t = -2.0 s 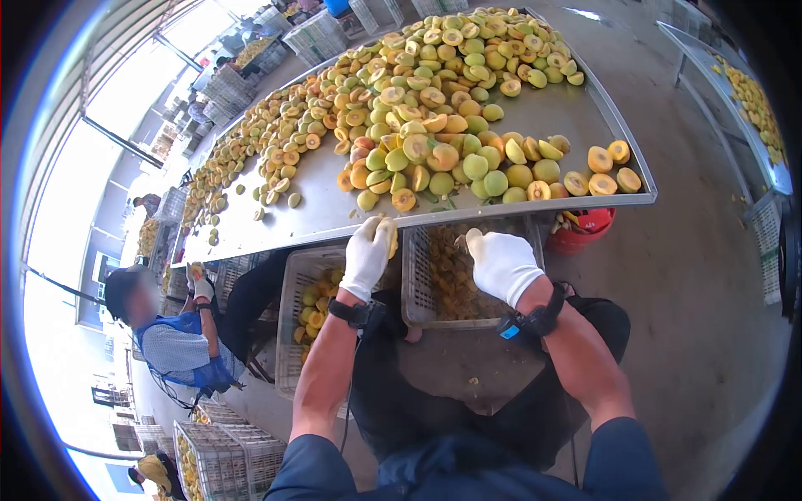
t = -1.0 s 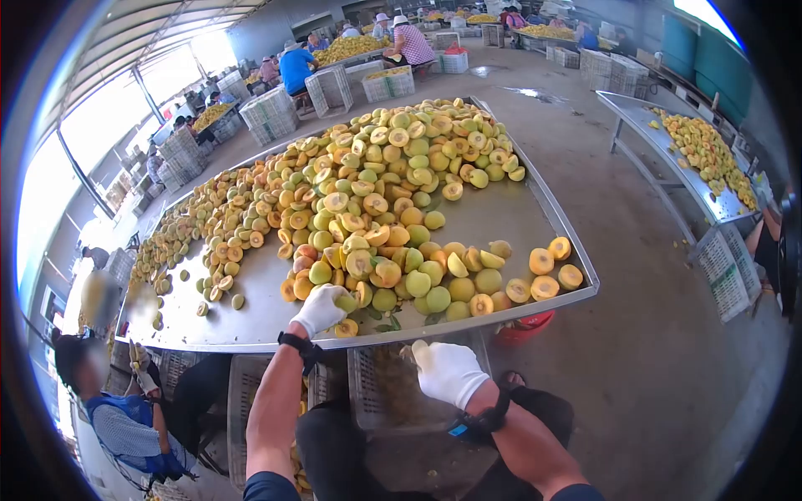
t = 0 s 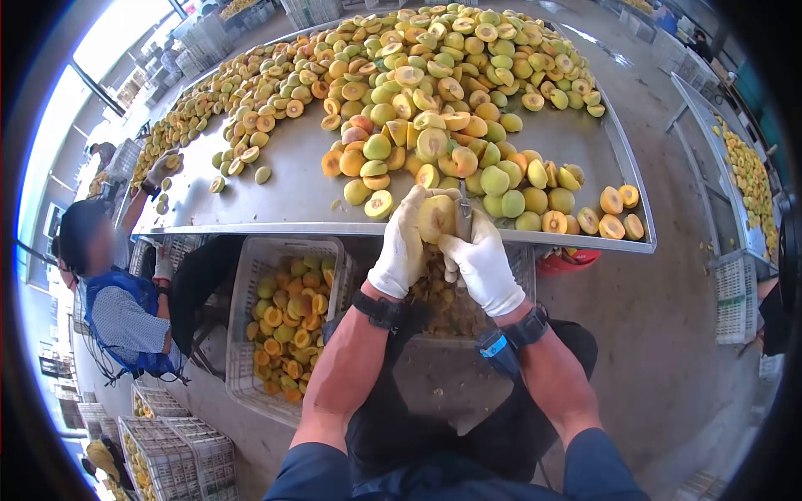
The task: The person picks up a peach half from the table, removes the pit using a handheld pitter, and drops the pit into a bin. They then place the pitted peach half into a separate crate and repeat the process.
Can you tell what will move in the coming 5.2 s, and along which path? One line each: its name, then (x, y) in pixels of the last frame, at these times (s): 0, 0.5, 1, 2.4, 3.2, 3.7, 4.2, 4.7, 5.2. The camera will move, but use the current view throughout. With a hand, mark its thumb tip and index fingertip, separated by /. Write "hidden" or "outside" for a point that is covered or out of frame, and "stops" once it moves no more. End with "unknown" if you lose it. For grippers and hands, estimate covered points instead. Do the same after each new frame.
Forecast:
metal handheld pitter: (464, 215) (469, 217) (452, 225) (443, 252) (455, 270) (452, 279) (469, 271) (464, 258) (466, 276)
green-yellow peach half: (436, 218) (440, 223) (414, 220) (438, 223) (453, 242) (456, 256) (441, 239) (316, 259) hidden
left hand: (411, 191)/(451, 193) (425, 202)/(461, 195) (416, 206)/(423, 195) (430, 210)/(438, 199) (439, 230)/(446, 218) (438, 225)/(461, 236) (434, 228)/(449, 215) (322, 260)/(321, 254) (445, 264)/(448, 251)
right hand: (444, 234)/(444, 214) (447, 238)/(452, 221) (452, 250)/(461, 236) (431, 277)/(431, 266) (454, 308)/(450, 299) (458, 310)/(456, 306) (488, 297)/(482, 268) (491, 292)/(474, 247) (469, 289)/(460, 267)

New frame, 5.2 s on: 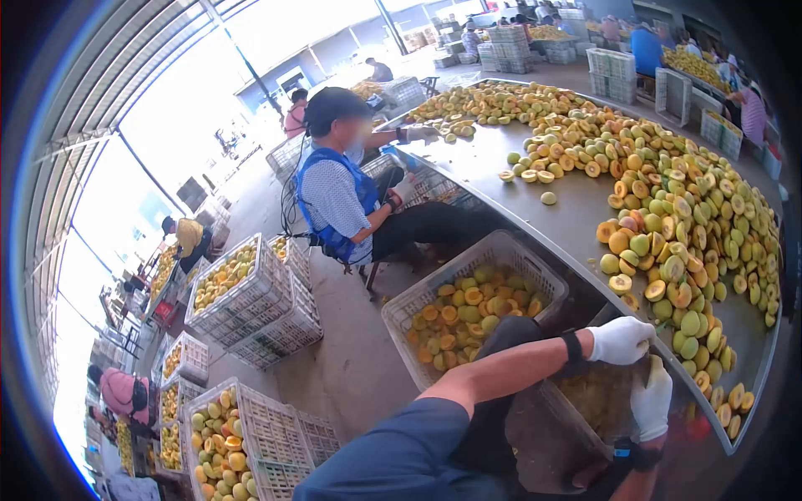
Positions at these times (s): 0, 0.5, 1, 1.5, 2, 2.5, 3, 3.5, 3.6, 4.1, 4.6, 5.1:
metal handheld pitter: (644, 366) (643, 376) (639, 371) (654, 349) (655, 343) (656, 342) (649, 343) (637, 350) (637, 348) (629, 350) (646, 340) (647, 345)
green-yellow peach half: (620, 283) (620, 283) (623, 283) (652, 282) (651, 329) (659, 326) (653, 328) (646, 331) (646, 330) (635, 334) (653, 310) (651, 318)
left hand: (642, 346)/(648, 341) (634, 321)/(621, 320) (622, 290)/(608, 281) (651, 286)/(649, 276) (649, 331)/(663, 327) (665, 299)/(674, 318) (659, 303)/(664, 324) (658, 315)/(656, 335) (657, 313)/(656, 330) (647, 334)/(644, 341) (664, 305)/(664, 310) (664, 320)/(664, 317)
right hand: (640, 375)/(645, 357) (641, 391)/(645, 379) (643, 386)/(644, 383) (650, 365)/(658, 354) (649, 355)/(658, 345) (649, 355)/(657, 353) (639, 356)/(647, 354) (628, 361)/(636, 356) (629, 357)/(637, 352) (623, 364)/(630, 358) (631, 351)/(632, 342) (635, 361)/(636, 359)

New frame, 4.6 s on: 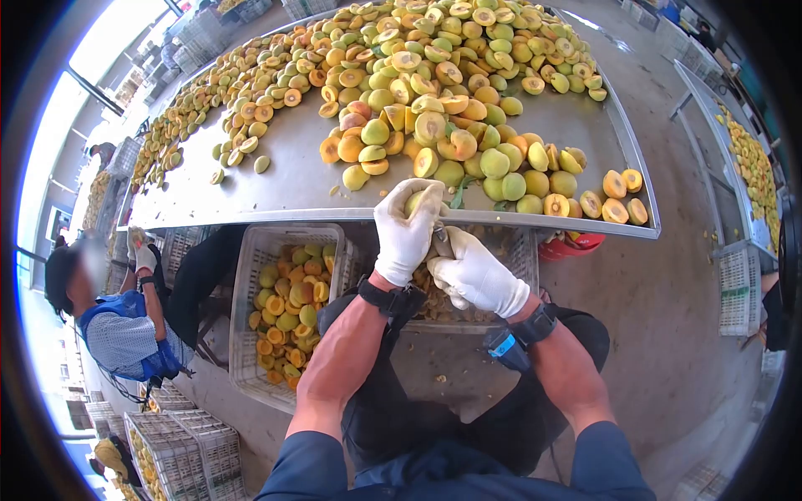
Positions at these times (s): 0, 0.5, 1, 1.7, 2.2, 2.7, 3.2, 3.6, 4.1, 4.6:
metal handheld pitter: (441, 240) (443, 251) (441, 257) (447, 254) (457, 248) (478, 234) (472, 235) (469, 234) (444, 233) (425, 255)
green-yellow peach half: (422, 204) (425, 216) (435, 229) (451, 232) (456, 221) (441, 245) hidden hidden hidden hidden
orange peach half: (415, 201) (415, 201) (415, 201) (415, 201) (415, 201) (415, 201) (415, 201) (396, 197) (375, 194) (352, 211)
left hand: (433, 188)/(440, 189) (445, 205)/(444, 199) (446, 217)/(458, 229) (453, 212)/(466, 226) (452, 196)/(477, 211) (454, 250)/(459, 236) (349, 218)/(336, 220) (420, 204)/(411, 199) (379, 179)/(383, 179) (353, 187)/(372, 187)
right hand: (430, 267)/(426, 254) (441, 281)/(442, 275) (442, 292)/(440, 284) (446, 285)/(451, 285) (455, 281)/(456, 280) (486, 256)/(486, 227) (482, 252)/(484, 235) (477, 249)/(475, 233) (446, 243)/(444, 228) (421, 277)/(418, 254)

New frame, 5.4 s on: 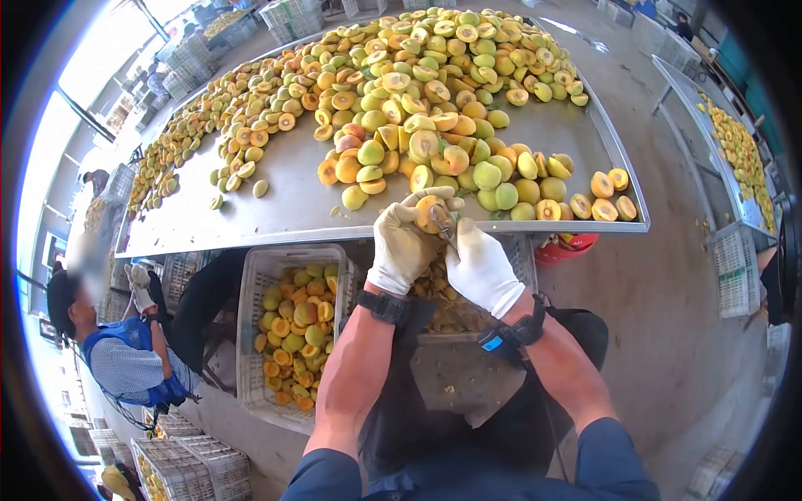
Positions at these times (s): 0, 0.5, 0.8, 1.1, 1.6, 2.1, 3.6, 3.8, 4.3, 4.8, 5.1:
metal handheld pitter: (445, 225) (430, 249) (440, 252) (437, 260) (441, 262) (460, 255) (466, 254) (465, 256) (455, 258) (443, 246) (441, 237)
orange peach half: (430, 214) (419, 232) (434, 234) (433, 241) (431, 243) (424, 239) hidden hidden hidden hidden hidden
yellow-orange peach half: (353, 197) (353, 197) (353, 197) (353, 197) (353, 197) (353, 197) (359, 194) (357, 195) (342, 206) (425, 225) (429, 223)
left hand: (410, 210)/(447, 191) (416, 205)/(431, 211) (437, 201)/(451, 200) (438, 220)/(449, 210) (443, 226)/(457, 218) (418, 210)/(436, 211) (371, 203)/(353, 190) (366, 201)/(350, 192) (321, 208)/(343, 195) (403, 214)/(430, 197) (406, 218)/(442, 193)
right hand: (453, 247)/(460, 235) (437, 266)/(437, 246) (445, 276)/(436, 255) (443, 292)/(441, 285) (447, 290)/(448, 282) (476, 286)/(464, 257) (482, 267)/(481, 257) (481, 269)/(479, 262) (466, 272)/(460, 258) (450, 265)/(455, 248) (445, 256)/(451, 238)

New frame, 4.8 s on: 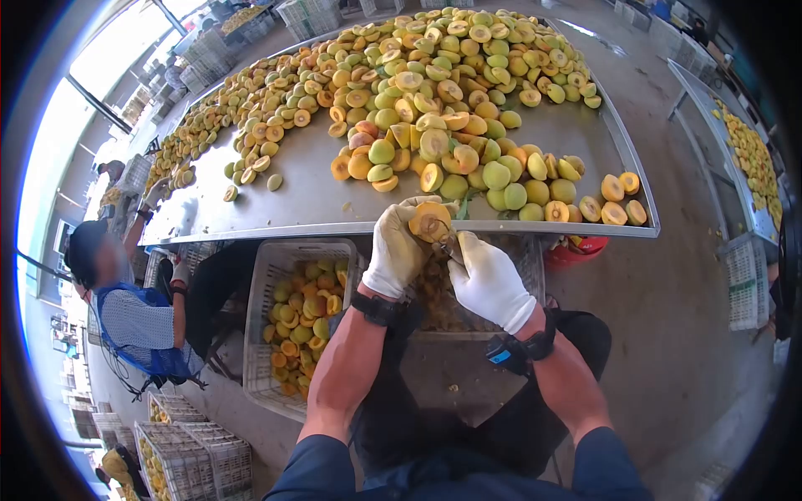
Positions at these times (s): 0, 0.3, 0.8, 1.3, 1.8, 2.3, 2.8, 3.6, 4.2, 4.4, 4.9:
metal handheld pitter: (447, 243) (446, 234) (449, 239) (452, 254) (443, 259) (441, 258) (449, 259) (463, 257) (486, 254) (481, 252) (439, 246)
yellow-orange peach half: (430, 222) (432, 219) (435, 222) (443, 243) (445, 239) (442, 239) (446, 239) hidden hidden hidden hidden
pale yellow peach half: (434, 144) (434, 144) (434, 144) (434, 144) (434, 144) (434, 144) (434, 144) (434, 144) (433, 144) (419, 158) (400, 225)
left hand: (409, 210)/(436, 195) (411, 214)/(447, 191) (421, 227)/(447, 203) (444, 217)/(450, 228) (449, 208)/(458, 230) (441, 213)/(458, 231) (449, 214)/(462, 225) (324, 235)/(313, 240) (434, 142)/(426, 149) (414, 150)/(419, 159) (388, 211)/(409, 216)
right hand: (454, 262)/(459, 245) (449, 253)/(456, 235) (451, 258)/(457, 245) (453, 280)/(458, 263) (441, 282)/(440, 272) (442, 291)/(446, 287) (449, 286)/(452, 285) (484, 273)/(477, 253) (497, 266)/(496, 253) (494, 267)/(493, 254) (448, 268)/(449, 249)

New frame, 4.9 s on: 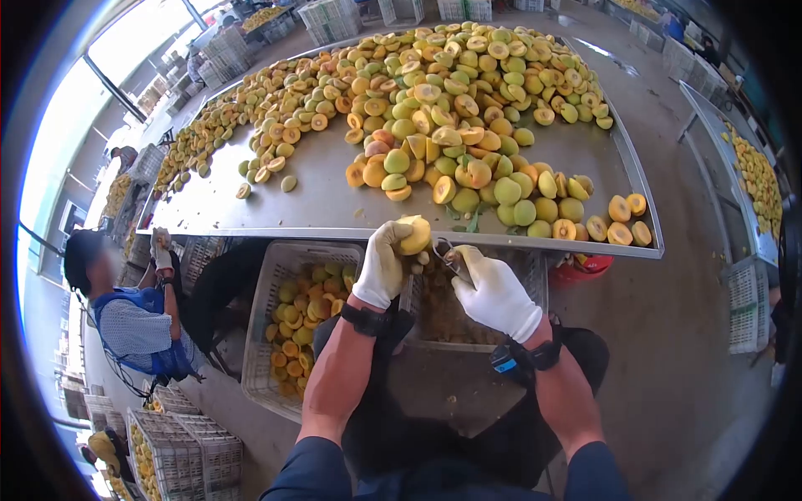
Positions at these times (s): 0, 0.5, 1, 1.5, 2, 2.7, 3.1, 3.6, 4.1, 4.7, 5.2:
metal handheld pitter: (450, 257) (453, 255) (454, 258) (455, 266) (460, 278) (466, 260) (461, 256) (469, 269) (470, 269) (496, 265) (492, 270)
pale yellow peach half: (412, 234) (435, 237) (443, 245) (446, 247) (454, 257) (465, 240) (461, 236) (473, 247) (465, 248) (456, 255) hidden
left hand: (402, 220)/(422, 226) (417, 218)/(448, 219) (420, 222)/(445, 223) (429, 227)/(446, 231) (448, 236)/(462, 248) (457, 216)/(477, 229) (446, 218)/(459, 218) (458, 224)/(477, 226) (460, 221)/(476, 242) (450, 230)/(463, 248) (350, 264)/(323, 250)
right hand: (457, 278)/(459, 260) (455, 271)/(463, 260) (454, 277)/(462, 266) (455, 285)/(460, 272) (460, 307)/(459, 301) (466, 289)/(465, 287) (451, 281)/(452, 281) (466, 293)/(474, 292) (466, 289)/(472, 289) (501, 291)/(495, 245) (507, 287)/(506, 275)

